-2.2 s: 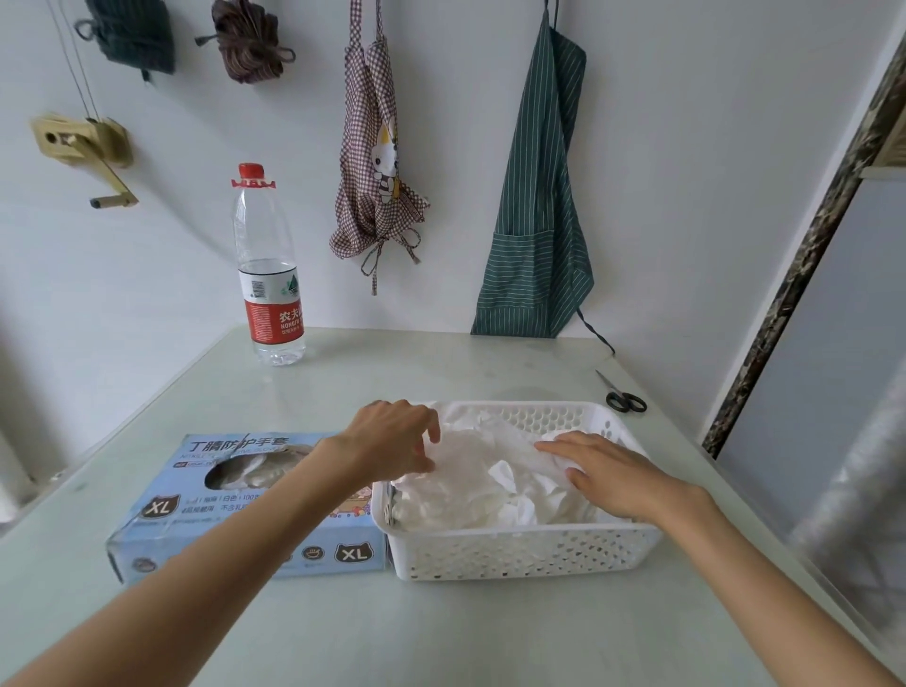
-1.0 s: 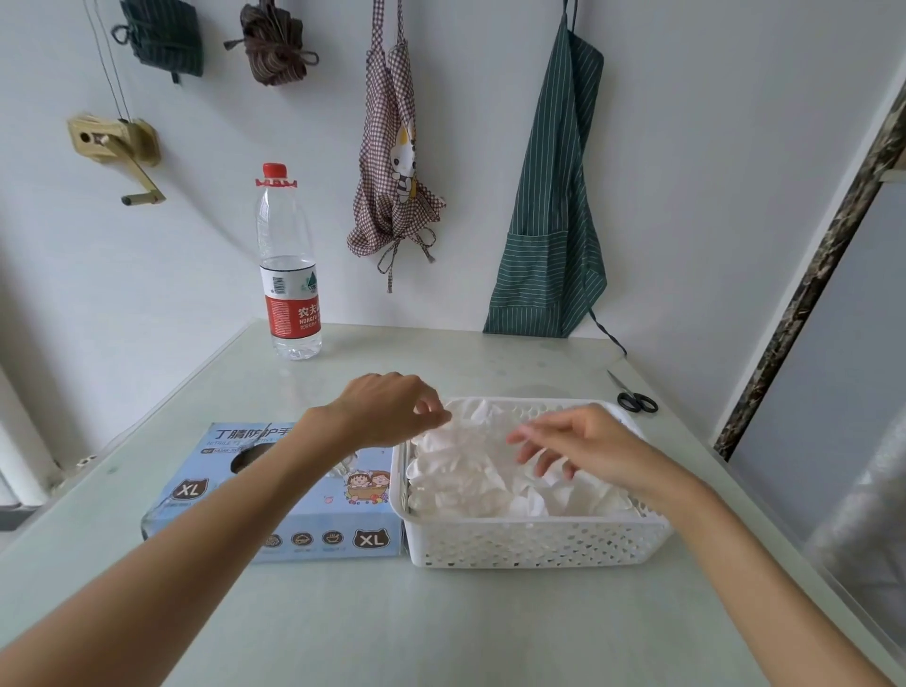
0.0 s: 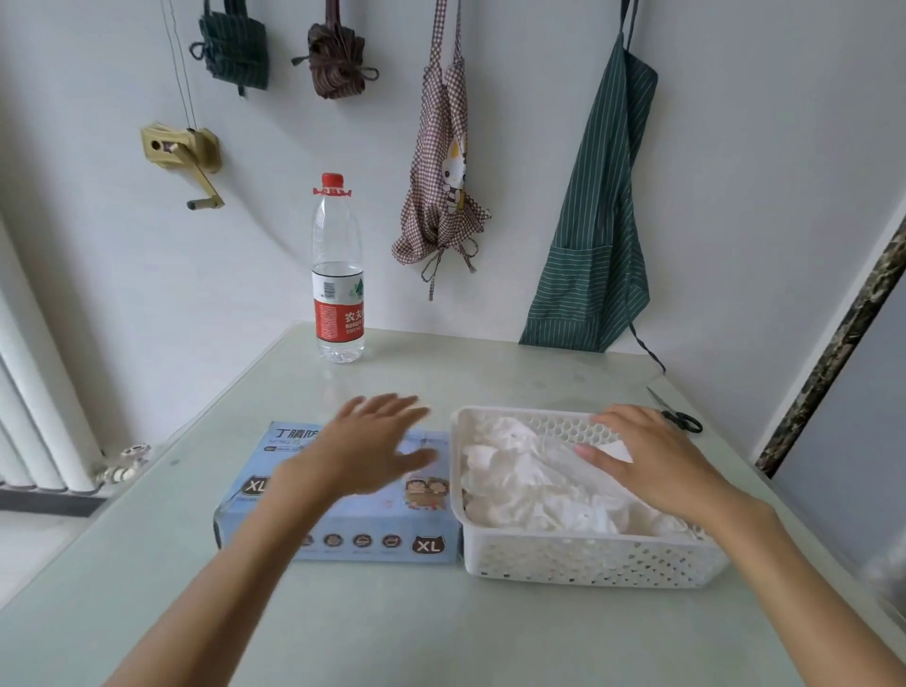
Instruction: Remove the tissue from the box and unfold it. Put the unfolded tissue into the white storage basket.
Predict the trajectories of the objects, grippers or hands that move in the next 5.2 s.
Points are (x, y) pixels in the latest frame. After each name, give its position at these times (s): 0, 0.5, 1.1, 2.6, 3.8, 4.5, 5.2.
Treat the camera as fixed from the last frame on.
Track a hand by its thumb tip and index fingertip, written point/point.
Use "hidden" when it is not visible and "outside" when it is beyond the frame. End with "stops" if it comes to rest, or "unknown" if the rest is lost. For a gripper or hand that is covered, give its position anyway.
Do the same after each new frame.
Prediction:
white disposable glove: hidden (313, 464) (324, 433) (323, 419) (410, 406) (542, 400) (576, 362)
left hand: (456, 453)/(435, 398) (313, 498)/(307, 419) (345, 435)/(339, 403) (324, 357)/(323, 365) (388, 359)/(389, 361) (474, 349)/(475, 361) (475, 324)/(489, 318)
right hand: (572, 443)/(582, 411) (325, 457)/(314, 450) (366, 420)/(347, 415) (365, 409)/(370, 416) (477, 399)/(479, 402) (615, 373)/(599, 378) (678, 303)/(662, 331)

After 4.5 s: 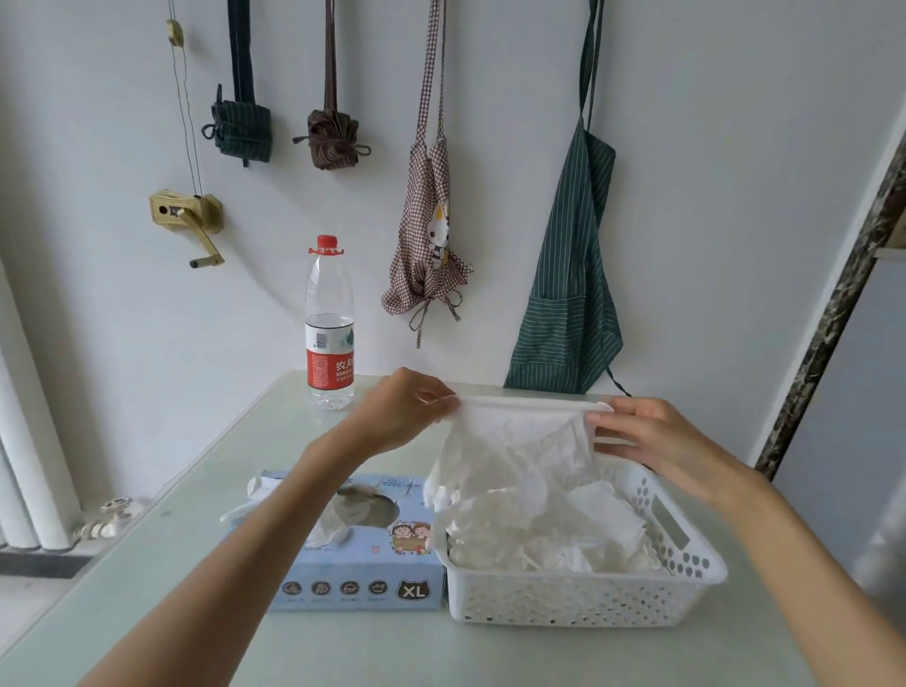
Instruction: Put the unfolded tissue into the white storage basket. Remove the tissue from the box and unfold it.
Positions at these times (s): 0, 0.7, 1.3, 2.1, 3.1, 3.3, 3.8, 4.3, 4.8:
white disposable glove: (517, 446) (542, 413) (546, 505) (547, 520) (536, 516) stops
white disposable glove: (323, 521) (323, 521) (323, 521) (323, 521) (323, 521) (323, 521) (323, 521) (326, 515) (351, 505)
left hand: (456, 399)/(457, 410) (456, 377)/(468, 371) (509, 446)/(512, 429) (510, 528)/(506, 484) (501, 553)/(490, 486) (503, 544)/(498, 469) (513, 536)/(504, 469) (286, 497)/(298, 465) (311, 473)/(320, 450)
right hand: (583, 419)/(570, 423) (628, 359)/(618, 382) (615, 460)/(621, 466) (585, 549)/(579, 505) (572, 522)/(561, 482) (576, 525)/(563, 518) (544, 533)/(546, 536) (312, 501)/(323, 480) (349, 473)/(350, 482)

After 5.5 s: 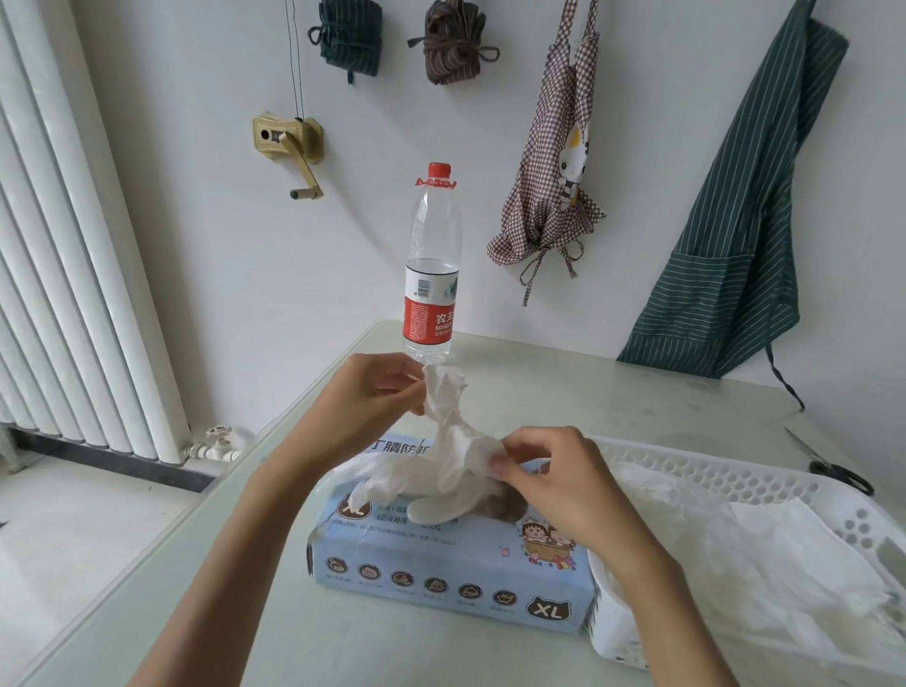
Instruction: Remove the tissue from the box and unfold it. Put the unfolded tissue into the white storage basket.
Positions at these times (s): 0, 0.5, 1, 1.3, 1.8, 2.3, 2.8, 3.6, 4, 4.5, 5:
white disposable glove: (453, 446) (469, 454) (445, 415) (494, 408) (674, 399) (890, 402) (735, 524) (746, 545) (736, 553) (748, 555) (748, 555)
left hand: (430, 387)/(438, 395) (489, 470)/(475, 425) (414, 372)/(413, 371) (422, 366)/(433, 368) (538, 351)/(557, 348) (648, 355)/(648, 352) (635, 437)/(645, 445) (663, 488)/(672, 444) (667, 568)/(642, 481) (675, 561)/(678, 467) (684, 552)/(652, 457)
right hand: (487, 454)/(483, 453) (487, 429)/(478, 419) (511, 404)/(508, 405) (580, 363)/(567, 370) (813, 313)/(791, 339) outside (822, 481)/(815, 489) (838, 480)/(837, 482) (764, 580)/(758, 529) (771, 617)/(743, 580) (764, 586)/(759, 570)

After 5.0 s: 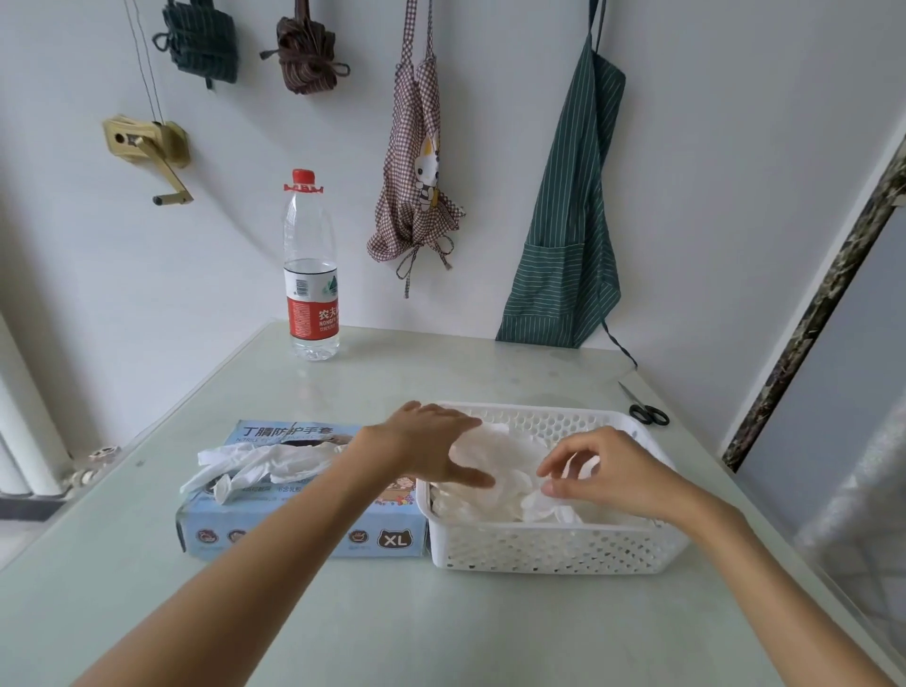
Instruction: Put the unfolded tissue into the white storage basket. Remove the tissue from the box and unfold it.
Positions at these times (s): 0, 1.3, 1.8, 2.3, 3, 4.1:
white disposable glove: (258, 465) (295, 450) (278, 416) (293, 421) (314, 415) (479, 350)
left hand: (494, 477)/(484, 412) (332, 463)/(331, 438) (283, 368)/(288, 377) (298, 395)/(301, 395) (296, 362)/(302, 393) (434, 302)/(435, 339)
right hand: (538, 489)/(538, 480) (356, 440)/(339, 407) (337, 425)/(345, 436) (364, 416)/(365, 411) (357, 372)/(360, 399) (539, 266)/(535, 268)

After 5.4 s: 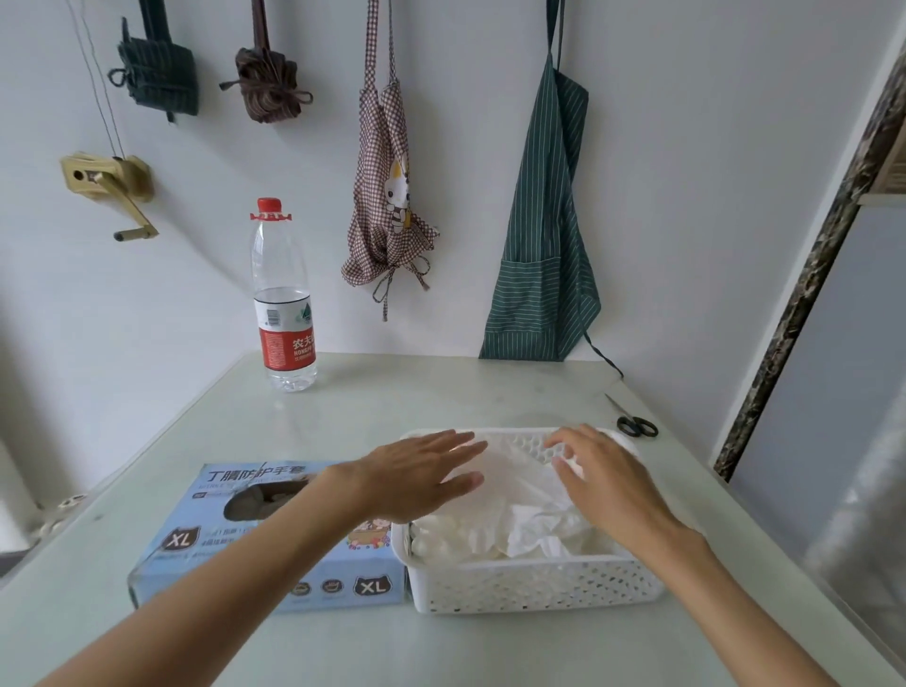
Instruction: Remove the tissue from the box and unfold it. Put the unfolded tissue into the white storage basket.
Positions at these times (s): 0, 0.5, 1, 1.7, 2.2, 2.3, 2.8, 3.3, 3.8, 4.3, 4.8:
white disposable glove: hidden (317, 505) (317, 505) (317, 505) (317, 505) (291, 511) (273, 483) (272, 473) (287, 456) (328, 456) (339, 443)
left hand: (482, 477)/(490, 436) (485, 555)/(469, 480) (495, 473)/(511, 448) (339, 458)/(375, 417) (235, 534)/(265, 447) (249, 536)/(263, 454) (263, 512)/(269, 433) (285, 450)/(304, 471) (302, 424)/(298, 416) (306, 470)/(317, 457) (302, 451)/(306, 427)
right hand: (554, 448)/(543, 425) (528, 543)/(541, 479) (572, 467)/(534, 458) (535, 512)/(520, 490) (312, 490)/(300, 483) (302, 503)/(299, 498) (306, 449)/(295, 449) (303, 422)/(292, 409) (283, 465)/(325, 379) (353, 416)/(344, 407) (380, 400)/(389, 394)

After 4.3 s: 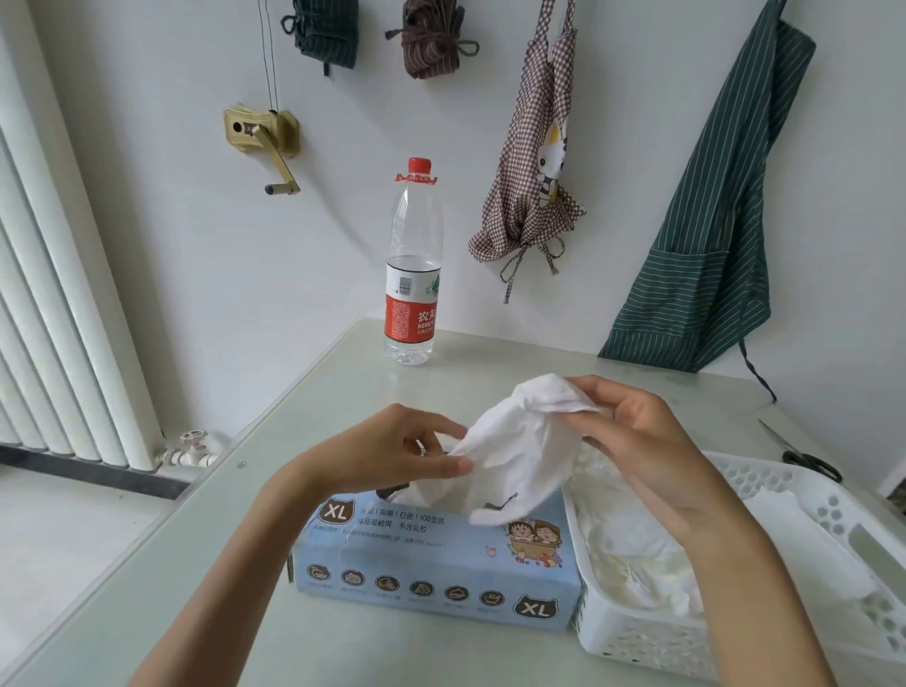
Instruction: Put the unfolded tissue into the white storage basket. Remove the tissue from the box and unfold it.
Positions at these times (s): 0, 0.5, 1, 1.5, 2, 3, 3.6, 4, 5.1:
white disposable glove: (510, 450) (529, 439) (606, 419) (842, 433) (720, 494) (703, 536) (690, 535) (689, 525) (743, 541)
left hand: (475, 460)/(480, 446) (483, 441)/(478, 412) (491, 379)/(506, 376) (654, 369)/(664, 358) (612, 404)/(621, 396) (570, 426)/(635, 421) (651, 524)/(638, 471) (623, 548)/(596, 473) (391, 475)/(399, 437)
right hand: (548, 410)/(535, 397) (592, 397)/(575, 389) (706, 367)/(693, 356) outside (826, 458)/(815, 460) (812, 502)/(799, 483) (725, 569)/(700, 494) (793, 567)/(771, 501) (478, 468)/(463, 464)

